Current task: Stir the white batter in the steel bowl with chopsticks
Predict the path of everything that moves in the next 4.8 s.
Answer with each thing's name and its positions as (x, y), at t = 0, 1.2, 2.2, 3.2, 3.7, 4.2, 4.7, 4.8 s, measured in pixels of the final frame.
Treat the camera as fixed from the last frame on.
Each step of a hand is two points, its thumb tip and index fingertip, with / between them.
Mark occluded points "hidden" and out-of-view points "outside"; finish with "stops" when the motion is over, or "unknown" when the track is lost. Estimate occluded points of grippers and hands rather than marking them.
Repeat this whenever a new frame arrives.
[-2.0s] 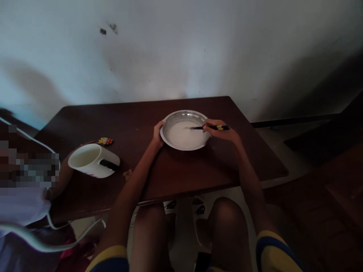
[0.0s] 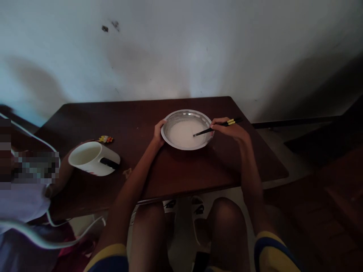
pair of black chopsticks with yellow bands: (217, 127) (208, 127) (212, 127) (217, 127) (218, 127) (213, 130) (206, 132) (203, 129)
right hand: (206, 127)/(207, 132) (201, 130)/(198, 131) (205, 127)/(203, 130) (207, 128)/(205, 131) (207, 128)/(207, 132) (203, 130)/(202, 134) (200, 131)/(198, 133) (200, 129)/(197, 130)

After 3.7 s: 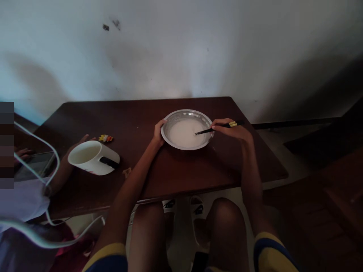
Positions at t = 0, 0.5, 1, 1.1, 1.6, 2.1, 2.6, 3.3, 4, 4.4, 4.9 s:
pair of black chopsticks with yellow bands: (218, 128) (213, 130) (206, 132) (203, 130) (207, 128) (212, 126) (214, 126) (203, 134) (218, 127) stops
right hand: (208, 128)/(207, 132) (203, 131)/(202, 134) (200, 131)/(198, 133) (200, 129)/(197, 130) (202, 128)/(199, 130) (205, 127)/(203, 129) (205, 127)/(203, 129) (199, 134)/(196, 135) (207, 128)/(206, 132) stops

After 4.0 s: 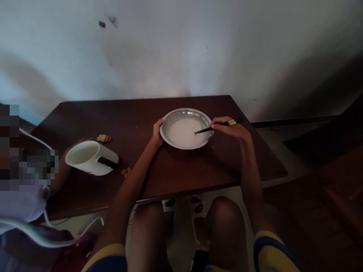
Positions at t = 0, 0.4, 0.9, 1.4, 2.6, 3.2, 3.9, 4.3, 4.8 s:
pair of black chopsticks with yellow bands: (218, 126) (217, 125) (217, 128) (207, 134) (216, 129) (204, 133) (217, 128) (216, 127) (213, 132)
right hand: (206, 127)/(206, 131) (206, 127)/(206, 131) (205, 128)/(206, 133) (199, 134)/(198, 137) (204, 131)/(202, 133) (200, 134)/(196, 136) (206, 129)/(204, 132) (206, 128)/(204, 131) (203, 133)/(199, 135)

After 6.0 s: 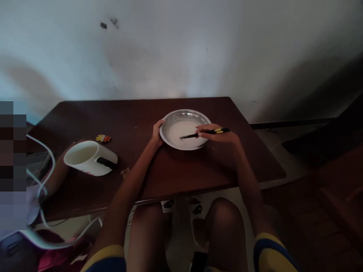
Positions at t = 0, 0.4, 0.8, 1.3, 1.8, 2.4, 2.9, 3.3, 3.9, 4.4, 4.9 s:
pair of black chopsticks with yellow bands: (205, 134) (207, 133) (208, 132) (203, 130) (214, 126) (203, 131) (210, 125) (215, 124) (202, 131) (209, 124) (218, 126)
right hand: (199, 133)/(196, 134) (201, 133)/(199, 136) (202, 131)/(199, 133) (201, 129)/(198, 132) (205, 127)/(204, 130) (200, 129)/(199, 132) (204, 127)/(202, 130) (204, 125)/(204, 130) (200, 129)/(198, 132) (203, 124)/(203, 130) (204, 125)/(204, 132)

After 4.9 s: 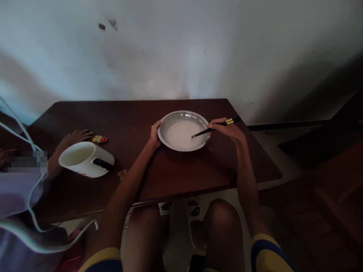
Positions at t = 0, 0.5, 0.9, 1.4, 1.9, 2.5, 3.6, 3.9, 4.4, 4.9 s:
pair of black chopsticks with yellow bands: (216, 127) (201, 134) (198, 132) (210, 125) (209, 131) (212, 125) (213, 124) (205, 126) (205, 130) (201, 129)
right hand: (202, 127)/(202, 133) (198, 130)/(197, 134) (196, 131)/(195, 134) (201, 126)/(201, 132) (200, 129)/(199, 133) (203, 126)/(201, 130) (205, 124)/(204, 129) (197, 128)/(198, 132) stops

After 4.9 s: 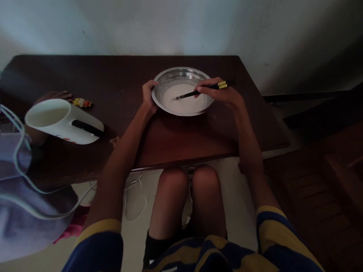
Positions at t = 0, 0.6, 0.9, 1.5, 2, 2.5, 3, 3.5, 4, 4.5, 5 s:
pair of black chopsticks with yellow bands: (205, 90) (220, 87) (221, 83) (210, 86) (224, 80) (205, 93) (221, 81) (210, 93) (214, 83) (218, 87) (210, 86)
right hand: (199, 87)/(199, 95) (203, 85)/(203, 94) (208, 84)/(207, 92) (204, 84)/(202, 91) (205, 83)/(206, 91) (199, 87)/(201, 94) (205, 82)/(207, 88) (203, 88)/(204, 92) (205, 83)/(206, 89) stops

